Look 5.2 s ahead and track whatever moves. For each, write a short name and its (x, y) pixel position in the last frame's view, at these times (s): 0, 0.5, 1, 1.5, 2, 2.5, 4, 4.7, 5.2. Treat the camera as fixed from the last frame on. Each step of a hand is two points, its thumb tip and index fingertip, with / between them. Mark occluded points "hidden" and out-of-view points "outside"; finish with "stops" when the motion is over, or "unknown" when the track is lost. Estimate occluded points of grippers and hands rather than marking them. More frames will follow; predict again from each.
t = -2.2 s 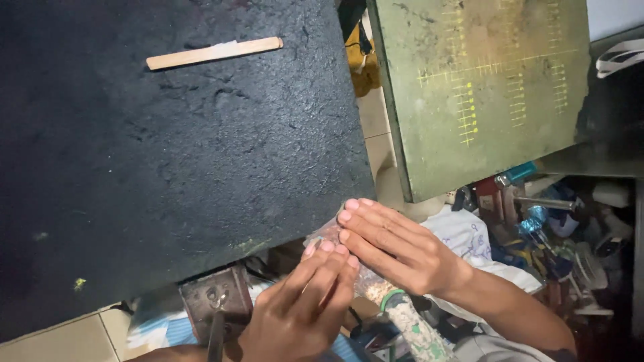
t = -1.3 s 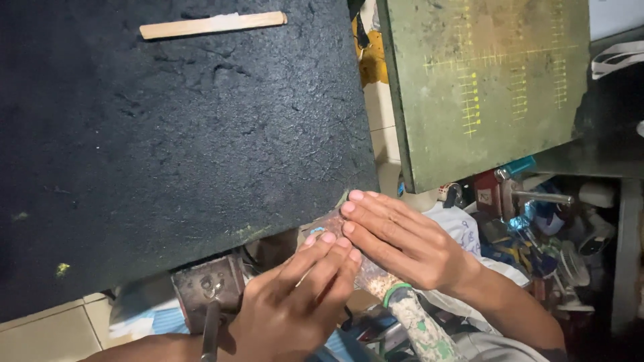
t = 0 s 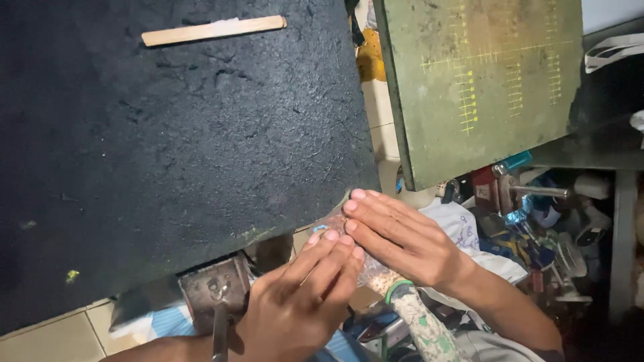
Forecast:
left hand: (355, 261)/(356, 258) (348, 257)/(354, 253) (357, 270)/(364, 261) (349, 255)/(354, 254) (346, 267)/(353, 259) (346, 259)/(356, 257) (344, 259)/(351, 258) (354, 265)/(362, 261) (340, 262)/(353, 260)
right hand: (361, 245)/(348, 224) (357, 240)/(346, 220) (367, 254)/(360, 230) (357, 245)/(347, 222) (357, 248)/(347, 223) (360, 249)/(352, 225) (354, 245)/(341, 223) (361, 250)/(351, 228) (355, 248)/(341, 225)

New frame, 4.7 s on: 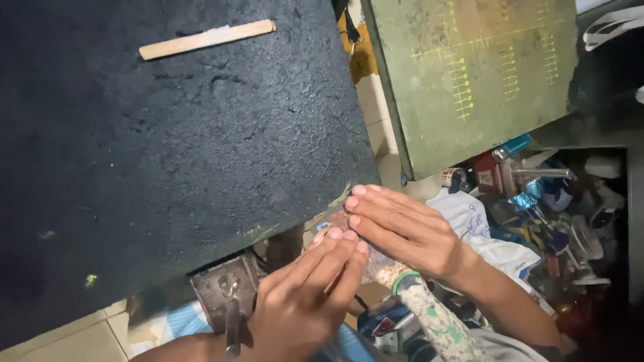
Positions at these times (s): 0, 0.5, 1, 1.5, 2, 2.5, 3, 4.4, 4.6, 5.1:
rusty putty knife with paint-caked green handle: (404, 280) (395, 279) (401, 286) (392, 280) (386, 286) (393, 284) (383, 285) (393, 286) stops
left hand: (355, 255)/(362, 251) (342, 253)/(354, 250) (359, 250)/(359, 257) (346, 246)/(351, 252) (344, 247)/(347, 255) (349, 245)/(355, 253) (338, 244)/(340, 255) (351, 252)/(355, 256) (354, 248)/(348, 252) (345, 248)/(352, 253)
right hand: (361, 240)/(350, 219) (355, 238)/(341, 218) (360, 241)/(352, 220) (354, 235)/(342, 216) (352, 238)/(341, 218) (357, 237)/(346, 218) (347, 237)/(335, 218) (355, 241)/(346, 222) (355, 239)/(342, 218) (347, 239)/(337, 218)

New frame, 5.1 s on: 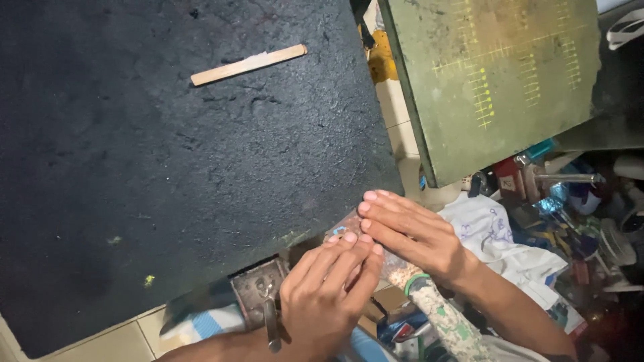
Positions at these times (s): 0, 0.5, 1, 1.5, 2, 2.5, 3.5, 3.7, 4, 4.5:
rusty putty knife with paint-caked green handle: (416, 283) (418, 285) (411, 289) (415, 290) (410, 291) (448, 284) (448, 293) (441, 284) (442, 269) (430, 268)
left hand: (372, 250)/(379, 254) (376, 251)/(376, 261) (368, 249)/(371, 264) (376, 253)/(378, 263) (364, 249)/(369, 266) (354, 314)/(389, 277) (370, 214)/(365, 158) (372, 199)/(364, 162) (364, 179)/(361, 162) (352, 132)/(373, 136)
right hand: (374, 241)/(363, 221) (373, 248)/(365, 227) (372, 245)/(360, 227) (377, 248)/(368, 228) (371, 247)/(360, 227) (400, 272)/(380, 225) (405, 255)/(429, 239) (410, 236)/(417, 226) (409, 227)/(415, 218) (406, 222)/(411, 217)

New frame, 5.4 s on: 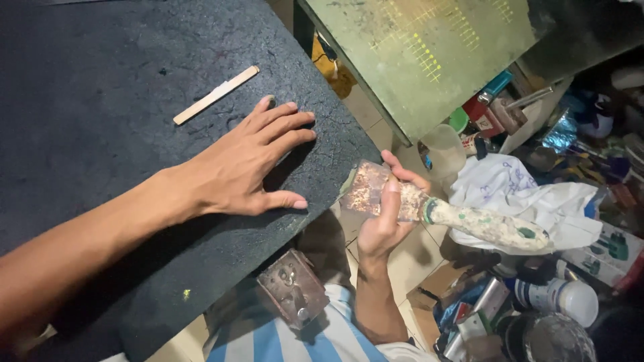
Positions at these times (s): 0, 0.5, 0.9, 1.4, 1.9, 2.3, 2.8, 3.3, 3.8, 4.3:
rusty putty knife with paint-caked green handle: (430, 210) (429, 198) (424, 192) (432, 206) (424, 195) (421, 196) (435, 204) (425, 199) (428, 210) (420, 211)
left hand: (305, 210)/(316, 136) (306, 210)/(315, 129) (306, 209)/(314, 129) (300, 214)/(313, 131) (303, 223)/(315, 126) (334, 158)/(330, 135) (324, 225)/(306, 203) (294, 251)/(299, 213) (317, 222)/(320, 208) (304, 238)/(315, 214)
right hand: (392, 183)/(396, 177) (392, 170)/(389, 167) (386, 166)/(384, 159) (395, 178)/(397, 173) (389, 168)/(384, 160) (381, 169)/(379, 160) (398, 178)/(394, 171) (390, 172)/(384, 162) (390, 182)/(388, 174) (386, 182)/(381, 177)

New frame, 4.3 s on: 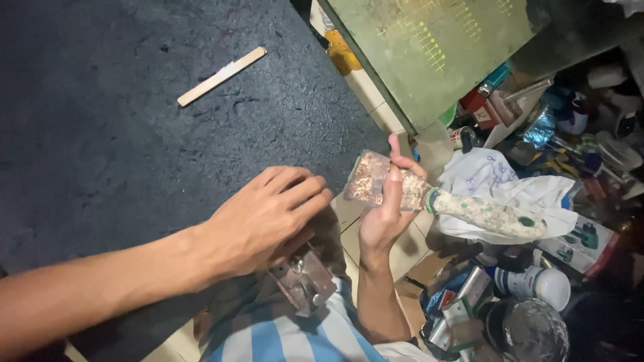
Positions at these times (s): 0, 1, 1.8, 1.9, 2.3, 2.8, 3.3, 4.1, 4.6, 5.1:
left hand: (313, 227)/(326, 202) (325, 232)/(328, 201) (317, 222)/(326, 195) (317, 223)/(327, 195) (318, 230)/(326, 194) (316, 225)/(326, 194) (326, 222)/(329, 194) (321, 213)/(328, 192) stops

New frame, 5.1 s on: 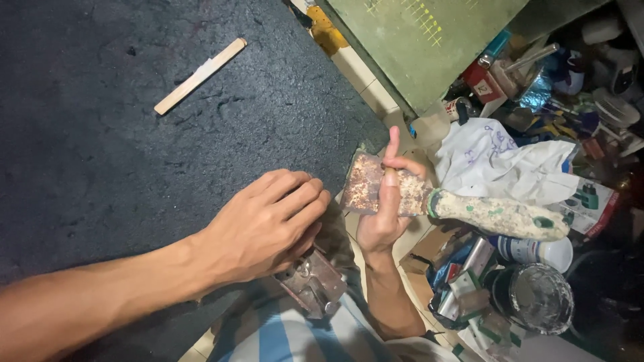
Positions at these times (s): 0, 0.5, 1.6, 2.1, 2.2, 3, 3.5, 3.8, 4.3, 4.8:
rusty putty knife with paint-caked green handle: (433, 203) (435, 215) (430, 223) stops
right hand: (392, 175)/(380, 159) (390, 185)/(386, 178) (387, 195)/(369, 180) (385, 197)/(367, 181) (386, 197)/(369, 183) stops

